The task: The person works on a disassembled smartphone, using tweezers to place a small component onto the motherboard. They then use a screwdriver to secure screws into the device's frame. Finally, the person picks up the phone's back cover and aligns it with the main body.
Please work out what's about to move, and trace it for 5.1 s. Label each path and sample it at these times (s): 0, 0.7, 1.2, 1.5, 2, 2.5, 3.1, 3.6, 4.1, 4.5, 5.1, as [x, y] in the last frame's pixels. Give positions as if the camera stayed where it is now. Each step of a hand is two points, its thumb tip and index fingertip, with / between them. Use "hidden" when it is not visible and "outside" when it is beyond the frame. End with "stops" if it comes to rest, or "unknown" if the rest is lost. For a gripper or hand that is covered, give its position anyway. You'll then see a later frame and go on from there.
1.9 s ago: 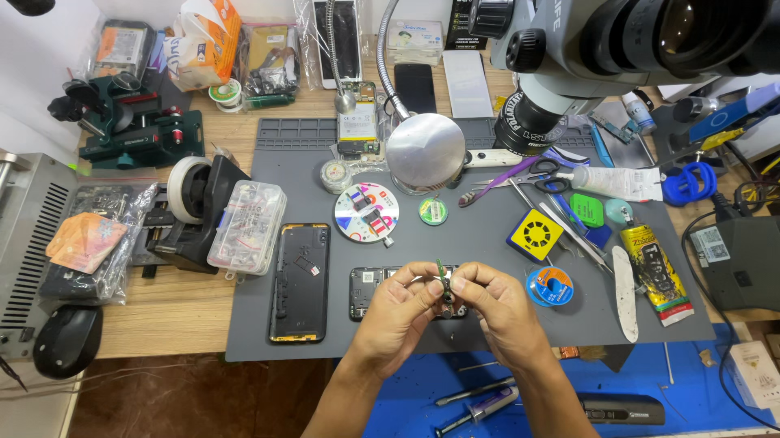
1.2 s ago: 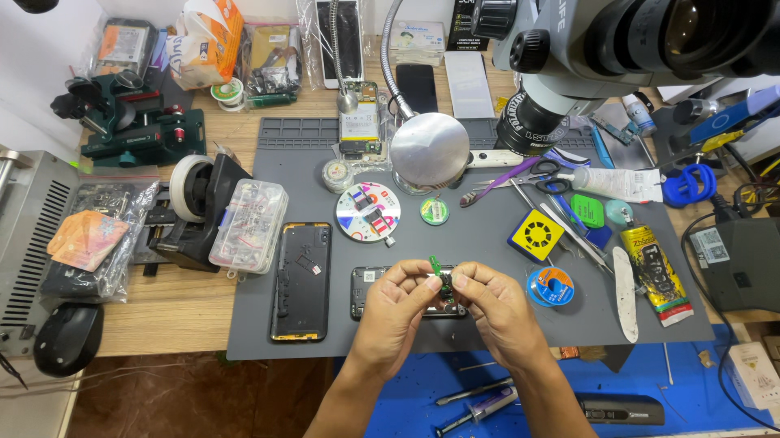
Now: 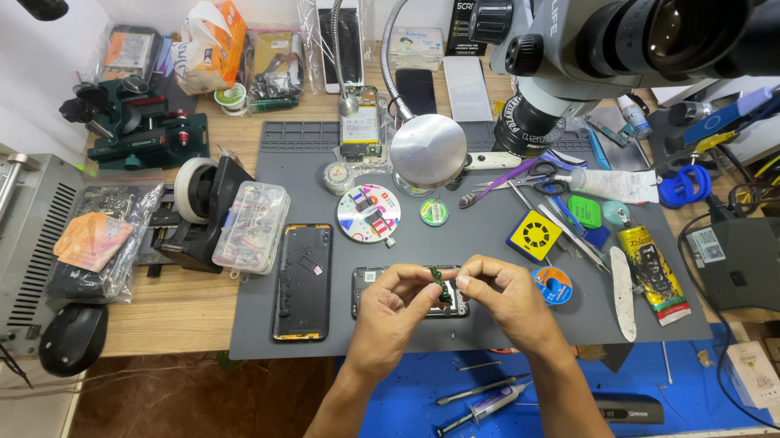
left hand: [438, 289]/[433, 280] [437, 286]/[436, 278] [435, 285]/[439, 272] [441, 292]/[444, 279] [435, 284]/[430, 275] [438, 288]/[443, 281] [437, 287]/[441, 280] [430, 284]/[435, 261] [436, 295]/[435, 265] [431, 285]/[434, 283] [453, 305]/[445, 285]
right hand: [459, 279]/[462, 293] [454, 282]/[453, 283] [450, 290]/[445, 288] [454, 292]/[455, 289] [451, 293]/[457, 286] [454, 292]/[453, 288] [451, 291]/[450, 285] [456, 282]/[455, 276] [452, 293]/[457, 286] [467, 290]/[453, 284] [466, 307]/[460, 295]

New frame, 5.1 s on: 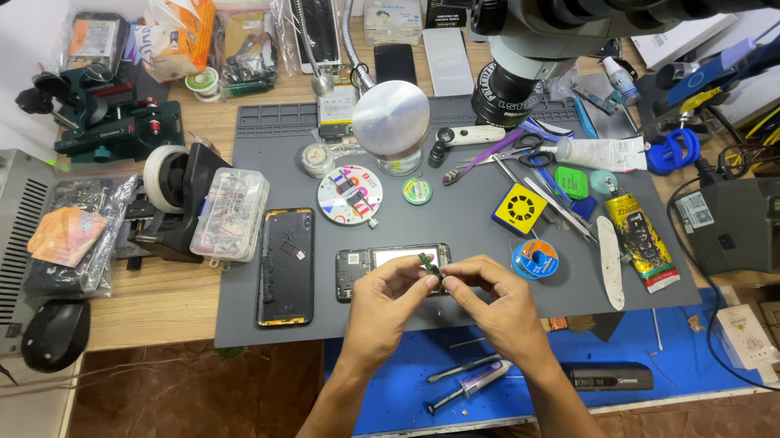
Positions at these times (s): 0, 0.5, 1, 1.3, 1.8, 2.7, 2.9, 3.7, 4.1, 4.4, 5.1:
small green circuit board: [430, 266] [439, 277] [450, 286] [452, 289] [455, 282] [449, 266] stops
left hand: [434, 282]/[426, 263] [438, 285]/[426, 260] [445, 305]/[441, 266] [451, 312]/[446, 272] [453, 298]/[446, 263] [435, 260]/[435, 258] [436, 260]/[434, 258] [436, 260]/[436, 259] [437, 259]/[438, 256] [429, 261]/[440, 257] [427, 260]/[439, 258]
right hand: [447, 283]/[441, 272] [459, 296]/[455, 288] [463, 305]/[456, 271] [464, 305]/[458, 275] [464, 306]/[460, 267] [462, 286]/[453, 251] [461, 284]/[452, 249] [452, 271]/[446, 266] [461, 270]/[453, 270] stops

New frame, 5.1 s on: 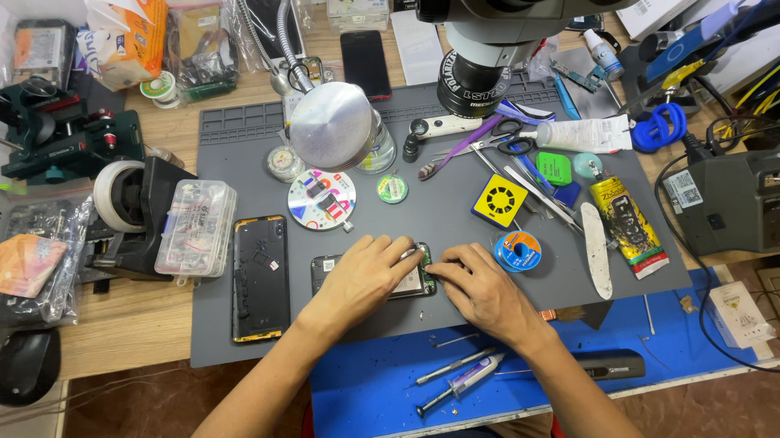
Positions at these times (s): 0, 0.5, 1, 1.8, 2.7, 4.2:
left hand: [403, 263]/[416, 260] [400, 265]/[415, 257] [399, 265]/[414, 256] [399, 267]/[415, 258] [398, 278]/[412, 261] [398, 292]/[409, 275]
right hand: [443, 273]/[430, 270] [442, 273]/[430, 270] [443, 270]/[433, 263] [443, 269]/[433, 263] [442, 258]/[434, 254] [554, 212]/[564, 196]

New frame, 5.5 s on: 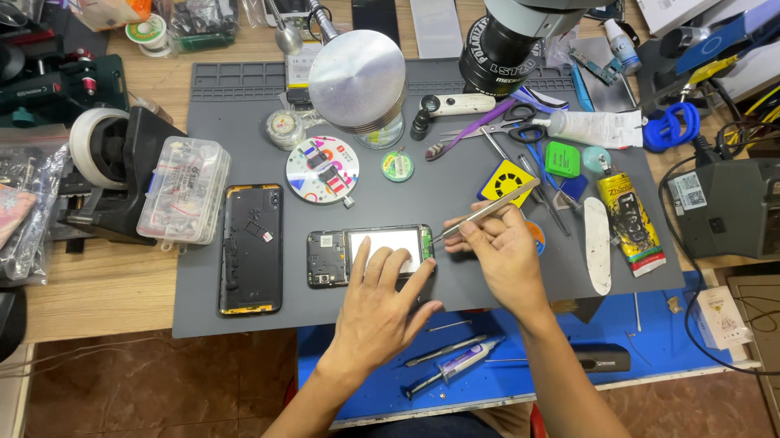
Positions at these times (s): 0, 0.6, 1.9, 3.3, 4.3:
metal tweezers: [487, 209] [491, 202] [461, 205] stops
left hand: [442, 301]/[430, 261] [431, 280]/[415, 222] [425, 310]/[414, 266] [425, 311]/[414, 265] [394, 277]/[406, 257]
right hand: [465, 225]/[474, 209] [467, 218]/[480, 195] [433, 229]/[444, 213] stops

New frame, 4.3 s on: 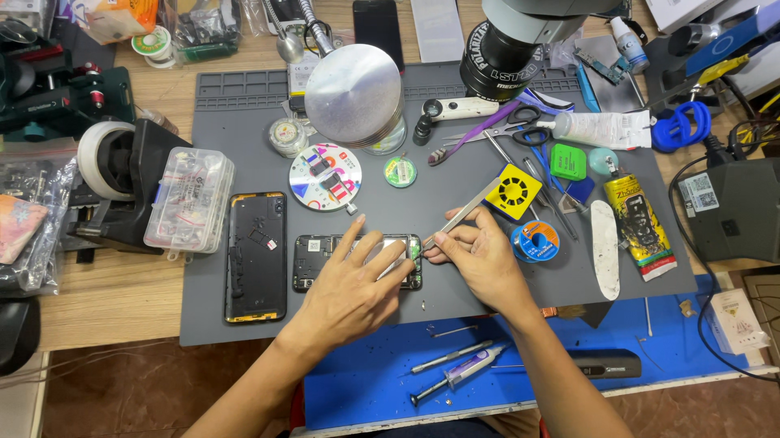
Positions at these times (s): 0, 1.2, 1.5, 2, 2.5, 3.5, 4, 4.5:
metal tweezers: [463, 213] [514, 264] [490, 265] [461, 244] [459, 218] stops
black plastic board cover: [236, 273] [236, 273] [236, 273] [236, 273] [244, 263] [259, 243] [388, 249] [419, 263]
left hand: [398, 285]/[410, 264] [401, 306]/[410, 291] [402, 303]/[409, 290] [396, 301]/[408, 283] [266, 278]/[266, 258] [191, 279]/[201, 261] [359, 245]/[364, 233] [410, 255]/[415, 231]
right hand: [435, 234]/[444, 217] [495, 276]/[483, 268] [486, 275]/[468, 257] [469, 264]/[465, 244] [350, 246]/[346, 238] [277, 235]/[282, 236] [416, 248]/[408, 247] [412, 292]/[419, 253]

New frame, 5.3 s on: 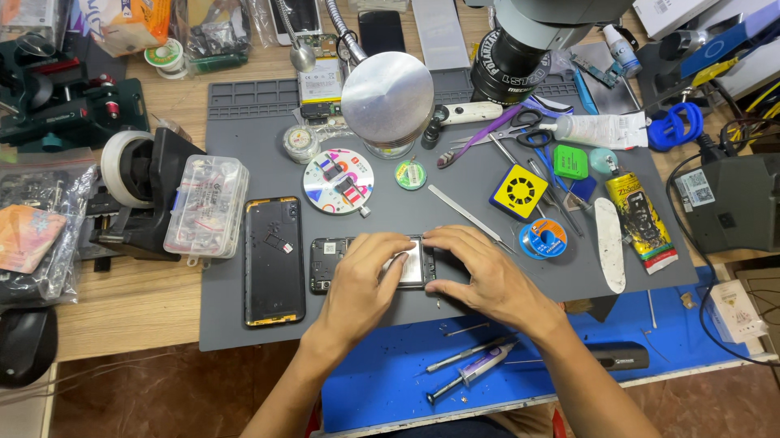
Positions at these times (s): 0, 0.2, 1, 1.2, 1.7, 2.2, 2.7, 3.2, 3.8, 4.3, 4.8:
gray precision screwdriver: [571, 196] [571, 196] [571, 196] [571, 196] [571, 196] [571, 196] [571, 196] [571, 196] [604, 212] [654, 225] [481, 274]
flat white oblong piece: [609, 246] [609, 246] [609, 246] [609, 246] [609, 246] [609, 246] [609, 246] [609, 246] [660, 217] [670, 218] [688, 243]
left hand: [403, 256]/[415, 245] [414, 270]/[425, 260] [414, 267]/[420, 250] [411, 269]/[418, 254] [244, 252]/[241, 250] [272, 243]/[265, 240] [318, 243]/[319, 242] [390, 271]/[390, 262] [370, 250]/[367, 245] [416, 255]/[403, 244] [431, 261]/[423, 253]
right hand: [425, 285]/[423, 242] [429, 287]/[427, 259] [428, 292]/[425, 274] [431, 287]/[435, 281] [437, 245]/[433, 239] [658, 241]/[659, 226] [601, 255]/[607, 273] [481, 357]/[476, 342] [641, 224]/[662, 192] [651, 214]/[664, 221] [499, 289]/[488, 269]

